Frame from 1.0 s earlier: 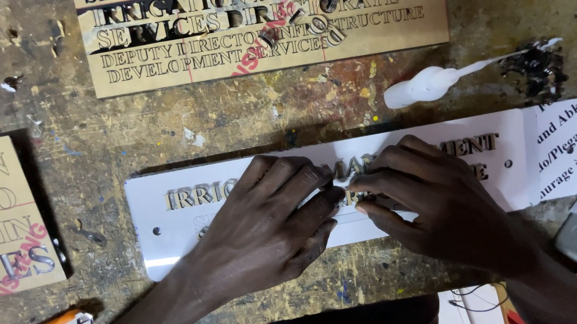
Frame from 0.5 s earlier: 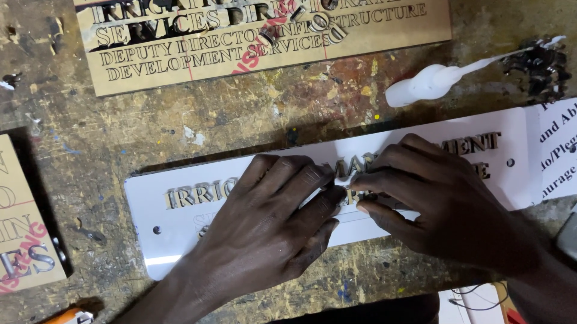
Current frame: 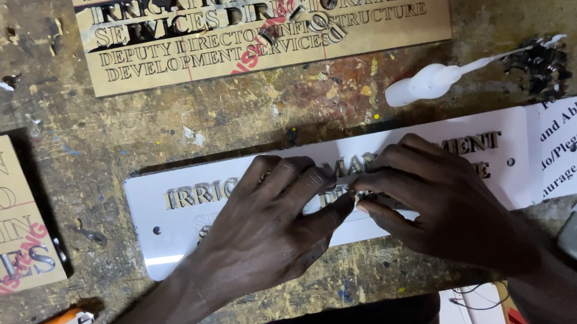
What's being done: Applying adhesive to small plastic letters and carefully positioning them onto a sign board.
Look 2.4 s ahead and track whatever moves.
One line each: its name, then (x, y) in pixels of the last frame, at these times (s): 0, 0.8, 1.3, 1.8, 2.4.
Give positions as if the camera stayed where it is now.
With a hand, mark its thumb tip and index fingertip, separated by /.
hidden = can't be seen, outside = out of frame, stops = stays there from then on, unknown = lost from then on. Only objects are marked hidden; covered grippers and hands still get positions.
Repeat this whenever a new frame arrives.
left hand: (324, 227)/(349, 200) (328, 212)/(348, 195) (335, 212)/(337, 206) (335, 217)/(339, 209) (333, 212)/(336, 204)
right hand: (356, 201)/(359, 189) (363, 198)/(361, 190) (356, 194)/(363, 194) (385, 206)/(372, 204) (385, 207)/(368, 198)

